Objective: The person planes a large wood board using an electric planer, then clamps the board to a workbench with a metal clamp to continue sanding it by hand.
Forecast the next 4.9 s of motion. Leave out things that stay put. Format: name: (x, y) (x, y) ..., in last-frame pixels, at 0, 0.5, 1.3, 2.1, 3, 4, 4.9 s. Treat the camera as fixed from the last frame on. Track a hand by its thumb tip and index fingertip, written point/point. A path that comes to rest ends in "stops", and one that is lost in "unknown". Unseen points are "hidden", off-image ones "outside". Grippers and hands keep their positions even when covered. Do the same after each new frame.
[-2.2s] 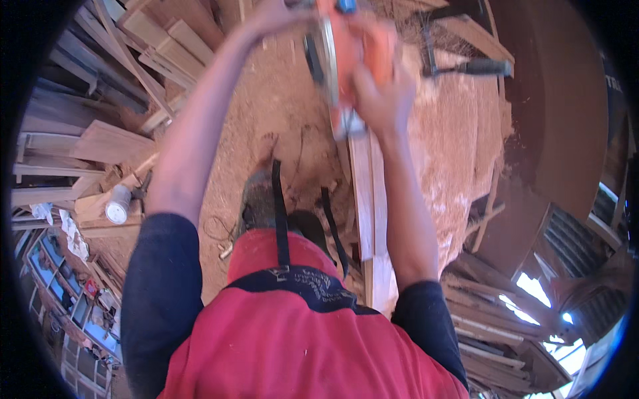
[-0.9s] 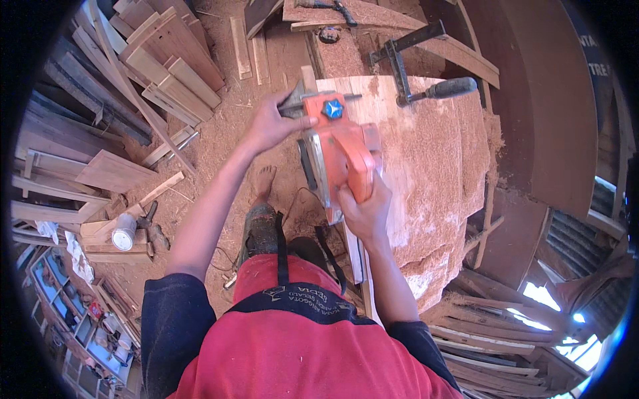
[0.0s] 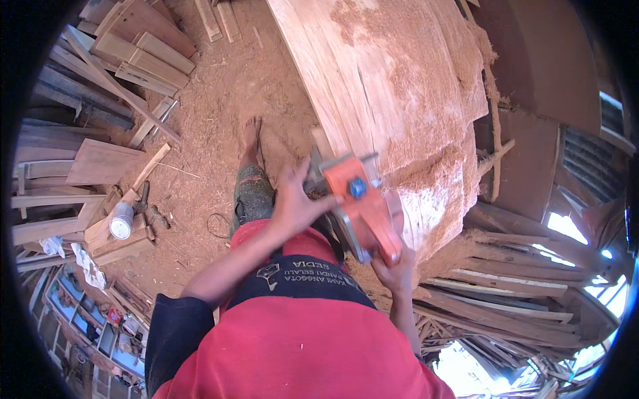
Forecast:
orange electric planer: (363, 211) (353, 183) (288, 15) (285, 26) (319, 109) (360, 213) (281, 8)
left hand: (339, 201)/(306, 159) (328, 170)/(291, 129) (261, 2)/outside (254, 10)/outside (291, 84)/(265, 63) (336, 200)/(306, 163) outside
right hand: (371, 253)/(379, 240) (367, 227)/(369, 220) (293, 40)/(302, 31) (288, 54)/(303, 29) (327, 152)/(338, 131) (363, 260)/(373, 241) (278, 19)/(292, 10)

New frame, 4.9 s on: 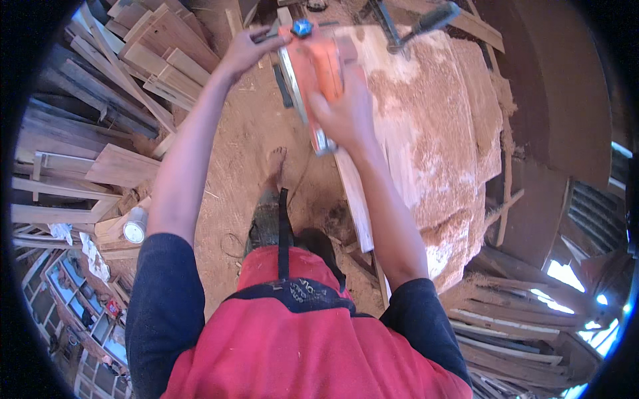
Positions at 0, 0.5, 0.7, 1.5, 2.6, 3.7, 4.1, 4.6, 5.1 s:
orange electric planer: (316, 70) (370, 271) (360, 231) (311, 54) (370, 268) (313, 50) (371, 266) (364, 243) (341, 165)
left hand: (286, 44)/(270, 32) (351, 259)/(326, 222) (339, 214)/(312, 177) (287, 31)/(272, 22) (353, 255)/(327, 218) (280, 18)/(272, 15) (350, 251)/(323, 212) (344, 228)/(317, 188) (317, 141)/(291, 109)
right hand: (315, 94)/(329, 81) (370, 307)/(377, 293) (363, 275)/(370, 260) (314, 72)/(323, 65) (371, 304)/(377, 293) (308, 67)/(324, 56) (371, 301)/(379, 287) (367, 284)/(373, 273) (345, 213)/(355, 195)

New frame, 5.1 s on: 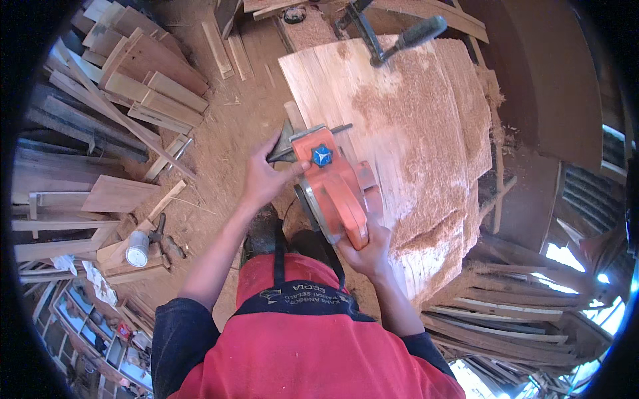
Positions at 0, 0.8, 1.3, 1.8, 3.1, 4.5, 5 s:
orange electric planer: (333, 190) (295, 83) (371, 282) (361, 256) (303, 111) (370, 284) (367, 276)
left hand: (307, 168)/(278, 135) (258, 61)/(240, 44) (353, 276)/(327, 241) (341, 245)/(310, 207) (273, 89)/(257, 69) (351, 274)/(327, 242) (347, 263)/(322, 229)
right hand: (342, 236)/(350, 218) (299, 124)/(309, 98) (375, 315)/(381, 308) (366, 295)/(372, 283) (308, 152)/(318, 137) (374, 316)/(381, 306) (374, 308)/(378, 299)

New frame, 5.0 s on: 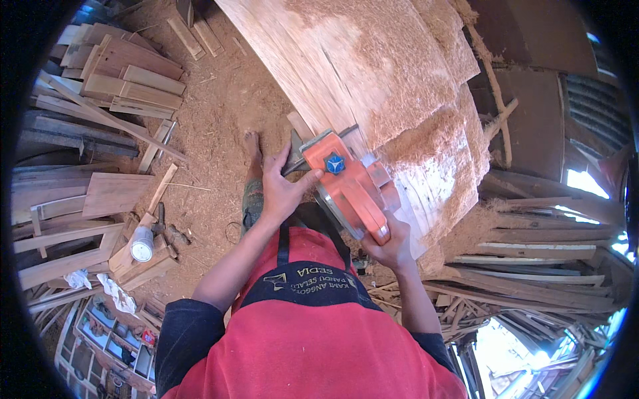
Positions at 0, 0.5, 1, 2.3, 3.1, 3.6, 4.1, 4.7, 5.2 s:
orange electric planer: (349, 188) (339, 171) (315, 133) outside (446, 267) (430, 282) (434, 236) (343, 199) (349, 193)
left hand: (321, 174)/(287, 143) (307, 155)/(276, 127) (281, 118)/(255, 96) outside (276, 71)/(275, 79) (281, 73)/(278, 76) (279, 91)/(261, 83) (309, 177)/(289, 152) (314, 177)/(289, 150)
right hand: (367, 231)/(370, 217) (353, 219)/(358, 198) (328, 184)/(335, 162) outside (438, 272)/(436, 272) (421, 286)/(420, 285) (404, 286)/(416, 255) (354, 240)/(361, 210) (361, 234)/(364, 206)

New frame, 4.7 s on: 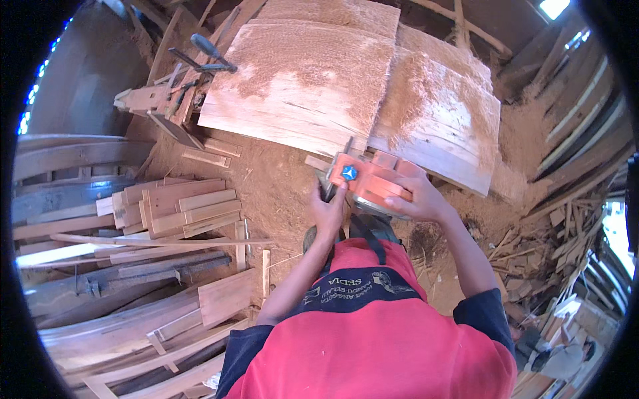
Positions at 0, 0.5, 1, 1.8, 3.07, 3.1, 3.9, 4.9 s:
orange electric planer: (371, 183) (376, 177) (354, 172) (279, 151) (400, 137) (421, 142) (465, 112) (471, 117)
left hand: (343, 185)/(322, 180) (349, 183)/(323, 179) (325, 177)/(303, 173) (251, 154)/(238, 154) (259, 209)/(260, 216) (263, 210)/(264, 216) (258, 191)/(264, 197) (213, 68)/(210, 71)
right hand: (387, 203)/(382, 179) (394, 196)/(386, 176) (364, 189)/(366, 174) (267, 165)/(280, 152) (409, 155)/(419, 137) (424, 155)/(433, 141) (467, 111)/(477, 107) (193, 64)/(202, 64)

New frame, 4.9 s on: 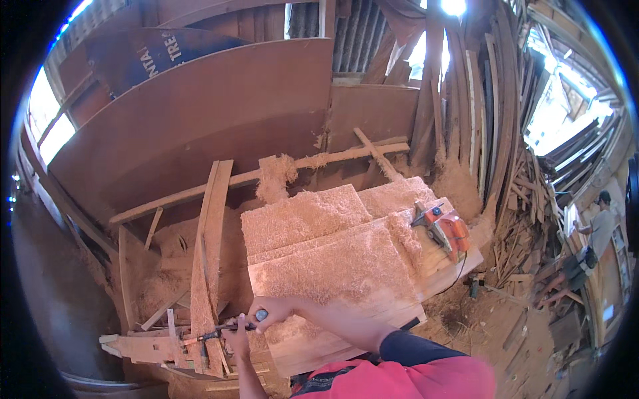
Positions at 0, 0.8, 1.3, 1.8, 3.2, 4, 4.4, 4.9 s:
large wood board: (334, 291) (334, 291) (334, 291) (334, 291) (321, 293) (307, 296) (314, 275) (305, 269)
metal bar clamp: (245, 325) (243, 324) (252, 325) (244, 329) (242, 348) stops
left hand: (240, 318)/(238, 322) (243, 316)/(242, 323) (245, 318)/(239, 324) (229, 328)/(228, 333) (271, 343)/(271, 342) (335, 355)/(344, 357) (327, 363)/(331, 353) (318, 363)/(330, 350)
right hand: (255, 333)/(261, 328) (240, 317)/(245, 306) (263, 325)/(262, 308) (276, 326)/(267, 303) (394, 288)/(406, 284) (357, 288)/(359, 278) (338, 255)/(333, 247) (321, 232)/(316, 223)

